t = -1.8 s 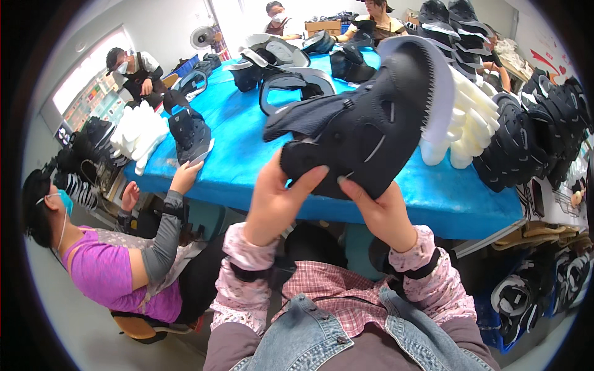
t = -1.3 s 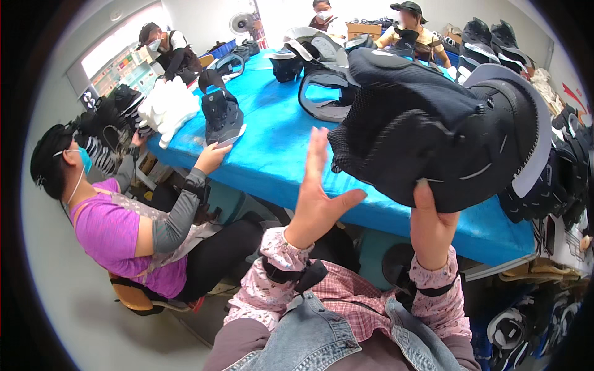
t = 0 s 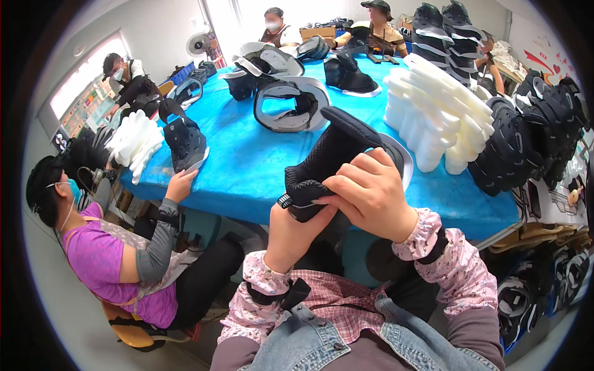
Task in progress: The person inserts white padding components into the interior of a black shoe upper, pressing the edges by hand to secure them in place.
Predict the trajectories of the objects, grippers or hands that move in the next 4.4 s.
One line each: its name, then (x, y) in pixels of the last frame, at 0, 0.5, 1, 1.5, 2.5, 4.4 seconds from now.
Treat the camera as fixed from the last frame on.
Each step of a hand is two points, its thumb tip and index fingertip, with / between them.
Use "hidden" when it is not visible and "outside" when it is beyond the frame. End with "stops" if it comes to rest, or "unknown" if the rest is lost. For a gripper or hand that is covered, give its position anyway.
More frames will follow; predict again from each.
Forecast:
black high-top shoe upper with heel logo: (342, 162) (355, 171) (344, 202) (376, 212) (383, 205) (338, 171)
left hand: (335, 207)/(327, 194) (351, 212)/(341, 197) (329, 151)/(330, 172) (375, 210)/(364, 194) (397, 184)/(389, 182) (358, 196)/(334, 169)
right hand: (326, 198)/(333, 186) (334, 195)/(349, 184) (363, 158)/(363, 162) (393, 178)/(396, 184) (414, 146)/(407, 166) (365, 167)/(384, 159)

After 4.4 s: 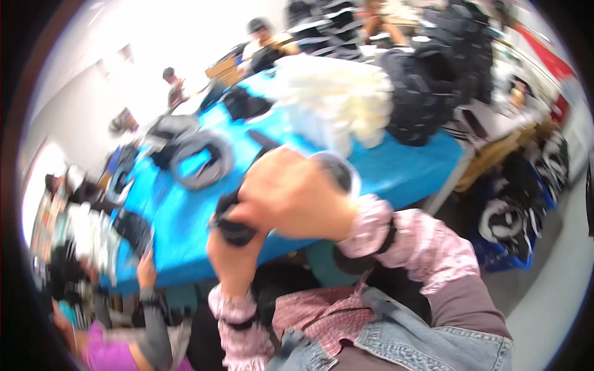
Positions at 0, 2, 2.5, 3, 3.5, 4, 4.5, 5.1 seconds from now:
black high-top shoe upper with heel logo: (243, 211) (407, 56) (409, 47) (392, 50) stops
right hand: (246, 205)/(259, 189) (405, 73)/(425, 63) (403, 56)/(428, 52) (380, 137)/(382, 116) (379, 174)/(378, 168) (381, 178)/(377, 171) (380, 176)/(377, 170) (385, 178)/(382, 171)

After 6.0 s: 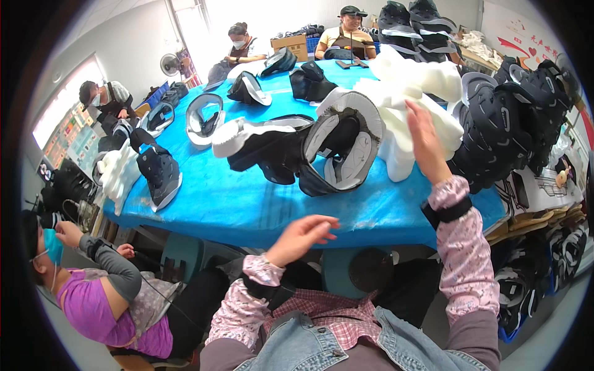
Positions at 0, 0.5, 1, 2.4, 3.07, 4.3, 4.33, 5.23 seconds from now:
black shoe upper with grey lining: (342, 144) (308, 135) (326, 145) (308, 155) (267, 159) (306, 188) (309, 188) (312, 185)
black shoe upper with grey lining: (262, 148) (244, 150) (202, 151) (282, 69) stops
large bunch of white foam pads: (418, 79) (410, 115) (410, 115) (407, 110) (407, 119) stops
small bunch of white foam pads: hidden (364, 111) (364, 111) (364, 111) (321, 139) (322, 124) (322, 124) (332, 123)
left hand: (321, 216)/(327, 213) (260, 163)/(247, 170) (194, 151)/(214, 147) (292, 148)/(292, 138) (257, 185)/(215, 172) (293, 204)/(253, 171) (292, 206)/(253, 173) (219, 271)/(215, 249)
right hand: (412, 115)/(408, 104) (321, 169)/(326, 149) (358, 166)/(363, 161) (411, 122)/(434, 96) (327, 169)/(344, 133) (326, 154)/(320, 148) (325, 158)/(320, 151) (329, 139)/(338, 122)

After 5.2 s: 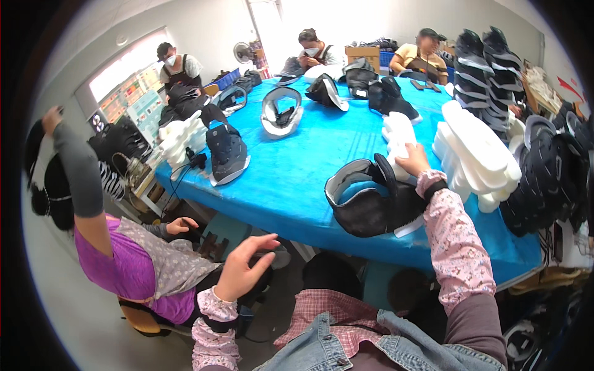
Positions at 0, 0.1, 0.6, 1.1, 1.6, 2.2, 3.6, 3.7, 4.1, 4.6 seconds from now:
small bunch of white foam pads: (400, 141) (406, 141) (363, 163) (380, 175) (385, 125) (373, 147) stops
white scalloped foam pad: hidden hidden (385, 158) (536, 169) (505, 216) (452, 275) (445, 276) (439, 274) (430, 281) (447, 278)
left hand: (272, 255)/(275, 234) (301, 265)/(306, 244) (401, 242)/(370, 193) (396, 236)/(382, 198) (417, 140)/(381, 118) (291, 313)/(296, 308) (318, 332)/(318, 326) (311, 325)/(307, 321) (317, 318)/(313, 315) (307, 332)/(309, 327)
right hand: (396, 155)/(406, 141) (409, 146)/(417, 135) (398, 259)/(419, 218) (532, 240)/(524, 227) (522, 275)/(513, 265) (464, 315)/(467, 311) (455, 310)/(455, 309) (457, 308)/(454, 313) (449, 313)/(448, 317) (454, 310)/(456, 306)

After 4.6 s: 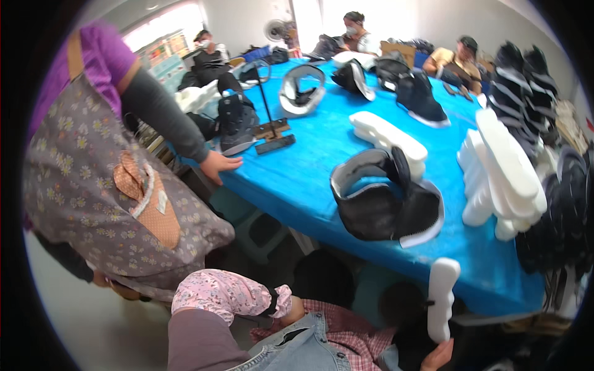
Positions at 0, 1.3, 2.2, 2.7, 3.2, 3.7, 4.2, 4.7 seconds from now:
white scalloped foam pad: (441, 300) (417, 292) (432, 301) (412, 285) (412, 288) (421, 274) (416, 276) (398, 290)
left hand: (284, 327)/(287, 322) (285, 312)/(287, 308) (305, 328)/(304, 325) (315, 311)/(306, 307) outside outside outside/(350, 370) (374, 300)/(375, 284)
right hand: (440, 336)/(443, 332) (430, 333)/(430, 335) (434, 339)/(438, 337) (434, 336)/(434, 336) (430, 338)/(432, 337) (409, 318)/(421, 306) (403, 296)/(420, 273) (416, 286)/(423, 273)

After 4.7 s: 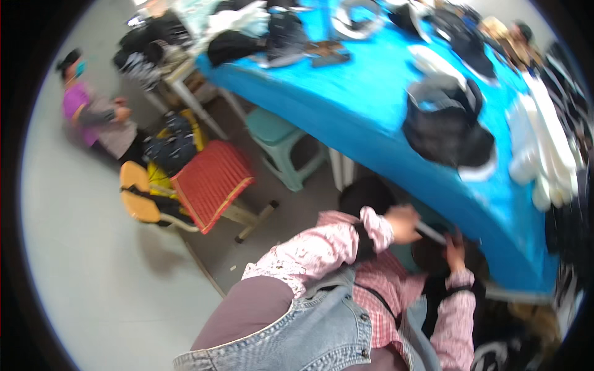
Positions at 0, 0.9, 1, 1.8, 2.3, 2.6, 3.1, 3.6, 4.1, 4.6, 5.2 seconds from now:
white scalloped foam pad: (430, 232) (413, 234) (412, 236) (408, 248) (394, 259) (386, 253) (395, 259) (405, 266) (407, 262) (383, 268) (381, 267)
left hand: (410, 235)/(411, 219) (379, 236)/(381, 232) (379, 237)/(382, 232) (386, 232)/(392, 211) (388, 240)/(403, 249) (376, 268)/(393, 224) (397, 256)/(404, 229) (408, 254)/(407, 225) (401, 254)/(401, 233) (399, 255)/(409, 246) (397, 245)/(400, 246)
right hand: (444, 233)/(452, 221) (438, 224)/(438, 218) (438, 225)/(438, 219) (417, 277)/(420, 265) (400, 258)/(397, 253) (399, 254)/(384, 251) (391, 274)/(405, 254) (420, 274)/(431, 245) (427, 264)/(440, 246) (404, 259)/(409, 248) (393, 265)/(398, 248)

